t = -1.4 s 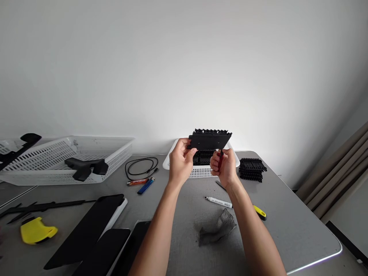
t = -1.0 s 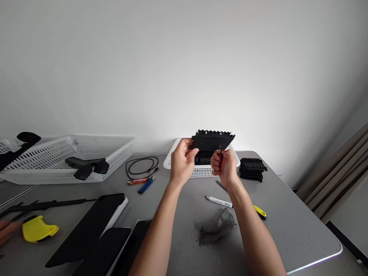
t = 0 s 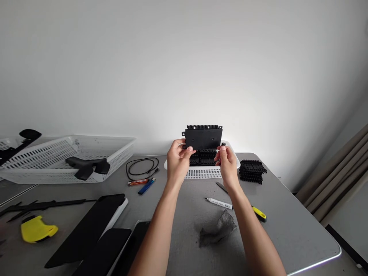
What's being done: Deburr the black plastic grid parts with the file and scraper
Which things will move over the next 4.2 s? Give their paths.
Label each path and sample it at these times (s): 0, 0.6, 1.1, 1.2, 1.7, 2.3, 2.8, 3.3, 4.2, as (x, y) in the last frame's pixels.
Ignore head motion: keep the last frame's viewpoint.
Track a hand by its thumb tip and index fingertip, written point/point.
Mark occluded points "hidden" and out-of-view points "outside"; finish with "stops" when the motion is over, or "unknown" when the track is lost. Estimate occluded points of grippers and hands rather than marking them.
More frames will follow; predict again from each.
black plastic grid part: (203, 138) (206, 160) (202, 192) (206, 193) (208, 187) (204, 191) (204, 191) (204, 191) (197, 188)
red-handled scraper: (222, 153) (226, 173) (223, 196) (226, 198) (229, 193) (227, 191) (226, 194) (224, 199) (226, 201)
grey cloth: (217, 230) (217, 230) (217, 230) (217, 230) (217, 230) (217, 230) (217, 230) (217, 230) (211, 225)
left hand: (193, 145)/(188, 141) (189, 170)/(192, 169) (187, 196)/(192, 197) (189, 197)/(195, 194) (200, 193)/(194, 183) (195, 191)/(192, 184) (194, 191)/(192, 186) (193, 191)/(191, 185) (186, 190)/(184, 184)
right hand: (222, 146)/(216, 150) (224, 159)/(218, 166) (216, 189)/(218, 191) (217, 191)/(219, 193) (221, 189)/(220, 189) (226, 192)/(222, 184) (226, 197)/(219, 188) (226, 195)/(221, 190) (206, 243)/(203, 227)

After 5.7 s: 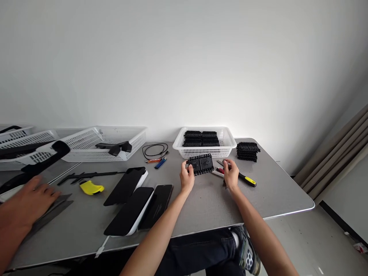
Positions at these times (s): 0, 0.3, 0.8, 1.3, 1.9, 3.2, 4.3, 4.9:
black plastic grid part: (201, 165) (202, 165) (204, 164) (205, 166) (208, 170) (201, 161) (200, 162) (198, 163)
grey cloth: hidden (223, 175) (223, 176) (226, 173) (220, 168) (214, 180) (218, 184) (218, 184)
metal file with yellow and black handle: (240, 175) (240, 175) (240, 175) (240, 175) (240, 175) (240, 175) (236, 172) (232, 169)
left hand: (191, 165)/(189, 161) (193, 165)/(191, 161) (197, 164)/(194, 161) (202, 167)/(198, 165) (204, 169)/(202, 165) (205, 169)/(201, 164) (202, 167)/(200, 163) (200, 167)/(197, 162)

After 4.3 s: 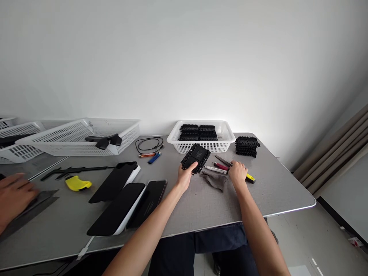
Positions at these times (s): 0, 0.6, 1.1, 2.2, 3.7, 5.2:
black plastic grid part: (195, 158) (194, 158) (200, 161) (200, 165) (203, 167) (199, 165)
metal file with yellow and black handle: (235, 169) (229, 165) (224, 160) (224, 165) (213, 171) (222, 165)
left hand: (198, 163)/(196, 159) (196, 162)/(192, 157) (201, 165)/(198, 162) (200, 164)/(196, 163) (202, 167)/(199, 165) (198, 164)/(195, 163)
right hand: (233, 168)/(231, 165) (226, 163)/(227, 166) (221, 156)/(220, 161) (217, 159)/(224, 168) (205, 165)/(213, 172) (215, 160)/(222, 167)

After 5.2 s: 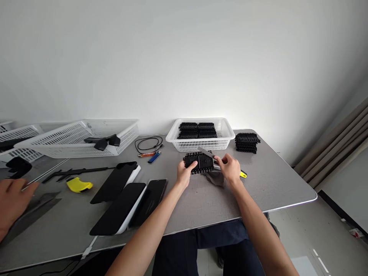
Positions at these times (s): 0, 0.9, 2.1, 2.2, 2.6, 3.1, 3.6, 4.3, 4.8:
metal file with yellow and black handle: (222, 162) (227, 155) (219, 161) (219, 161) (220, 159) (213, 167) (212, 166) (211, 167) (217, 163)
left hand: (198, 162)/(194, 161) (199, 163)/(195, 161) (201, 163)/(196, 159) (204, 166)/(200, 158) (205, 165)/(202, 160) (201, 165)/(199, 162) (199, 164)/(196, 162) stops
right hand: (215, 157)/(222, 164) (217, 155)/(221, 156) (212, 159)/(216, 163) (212, 159)/(217, 164) (215, 157)/(217, 163) (207, 163)/(211, 170) (207, 163)/(211, 170) (206, 165)/(211, 170) (211, 161)/(215, 167)

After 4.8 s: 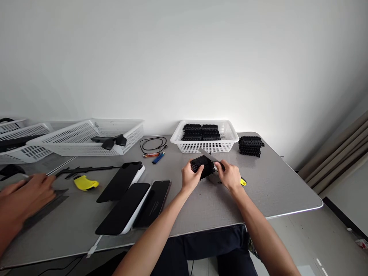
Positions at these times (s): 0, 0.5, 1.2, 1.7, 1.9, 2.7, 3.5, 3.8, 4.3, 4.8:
black plastic grid part: (202, 166) (202, 166) (198, 177) (201, 182) (209, 182) (203, 131) (204, 131) (201, 127) stops
metal file with yellow and black handle: (221, 166) (223, 166) (226, 171) (227, 184) (231, 175) (214, 128) (213, 132) (229, 129) (232, 125) (234, 124)
left hand: (203, 165)/(200, 163) (202, 165)/(198, 164) (196, 173)/(186, 169) (195, 180)/(185, 177) (204, 181)/(200, 173) (204, 129)/(201, 126) (207, 127)/(202, 125) (200, 125)/(197, 121) stops
right hand: (215, 164)/(219, 170) (219, 163)/(222, 169) (220, 166)/(221, 175) (217, 180)/(220, 188) (222, 172)/(221, 176) (208, 121)/(217, 132) (205, 124)/(217, 135) (220, 119)/(230, 132) (224, 116)/(234, 130) (228, 114)/(237, 128)

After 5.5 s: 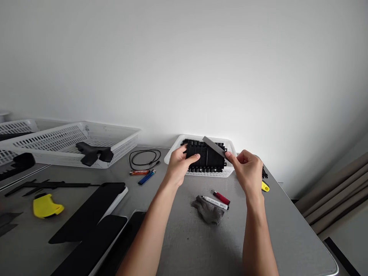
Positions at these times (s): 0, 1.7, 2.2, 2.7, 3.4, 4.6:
black plastic grid part: (205, 156) (209, 167) (206, 164) (204, 160) (203, 160) (214, 152)
metal file with yellow and black handle: (235, 163) (236, 157) (220, 167) (224, 165) (219, 167) (241, 159)
left hand: (204, 154)/(200, 147) (212, 161)/(209, 149) unknown
right hand: (230, 151)/(243, 167) (224, 154)/(223, 152) (214, 156)/(215, 170) (220, 154)/(223, 168) (214, 156)/(217, 170) (229, 151)/(232, 144)

